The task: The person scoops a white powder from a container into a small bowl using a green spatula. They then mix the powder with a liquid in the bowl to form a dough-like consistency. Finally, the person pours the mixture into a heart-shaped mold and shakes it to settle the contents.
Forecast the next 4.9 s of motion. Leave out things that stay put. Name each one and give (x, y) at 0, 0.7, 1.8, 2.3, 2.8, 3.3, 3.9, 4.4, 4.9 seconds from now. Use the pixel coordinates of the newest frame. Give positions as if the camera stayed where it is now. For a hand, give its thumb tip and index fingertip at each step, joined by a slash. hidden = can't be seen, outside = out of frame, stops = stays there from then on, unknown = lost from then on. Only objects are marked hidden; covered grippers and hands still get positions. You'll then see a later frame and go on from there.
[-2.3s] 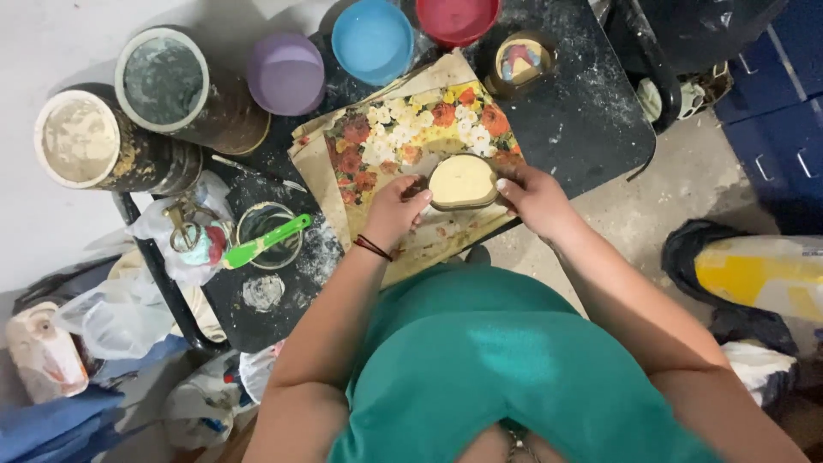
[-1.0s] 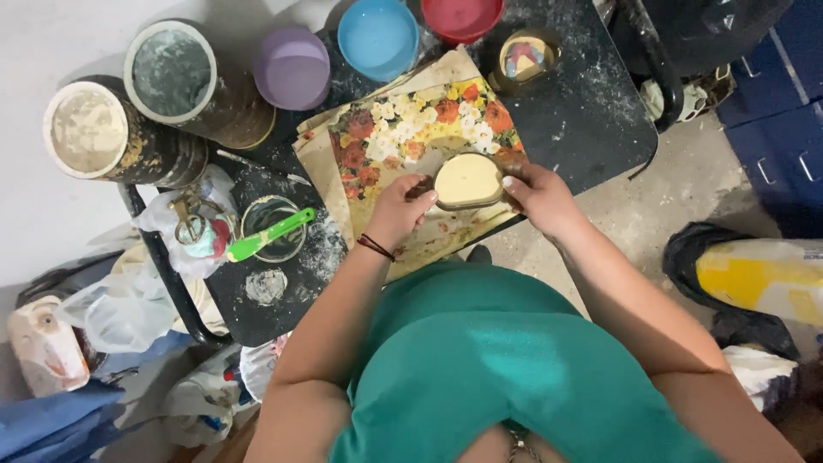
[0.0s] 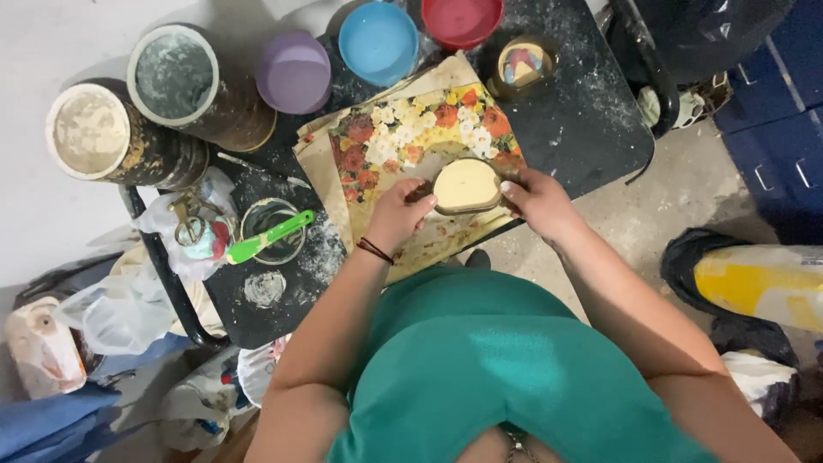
left hand: (434, 197)/(422, 188) (431, 201)/(422, 192) (411, 262)/(401, 253) (327, 263)/(261, 209) (311, 239)/(250, 191) (397, 227)/(377, 197) (415, 226)/(403, 210) (376, 304)/(372, 281) (327, 319)/(328, 297)
right hand: (505, 183)/(510, 192) (503, 183)/(506, 190) (424, 169)/(458, 172) (324, 253)/(302, 242) (361, 229)/(335, 236) (521, 165)/(524, 163) (505, 191)/(503, 211) (466, 223)/(468, 226) (414, 237)/(407, 235)

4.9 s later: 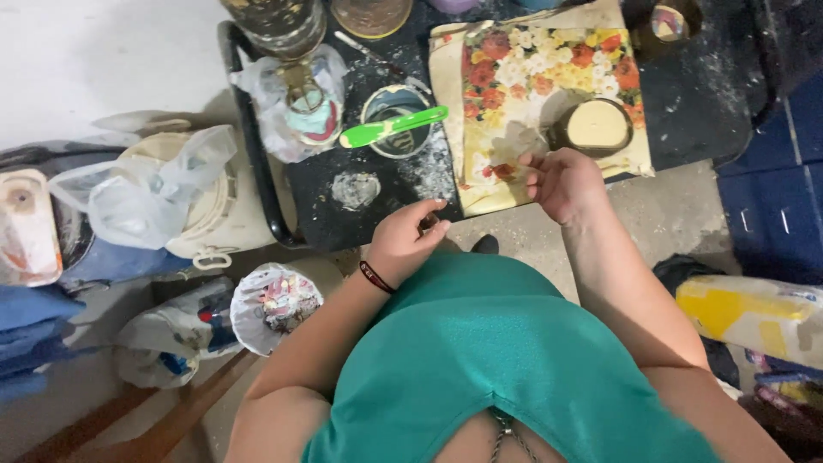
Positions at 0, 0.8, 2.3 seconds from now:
left hand: (448, 223)/(442, 205) (423, 151)/(411, 69) (564, 131)/(553, 132)
right hand: (547, 161)/(537, 159) (474, 169)/(425, 146) (631, 132)/(613, 135)

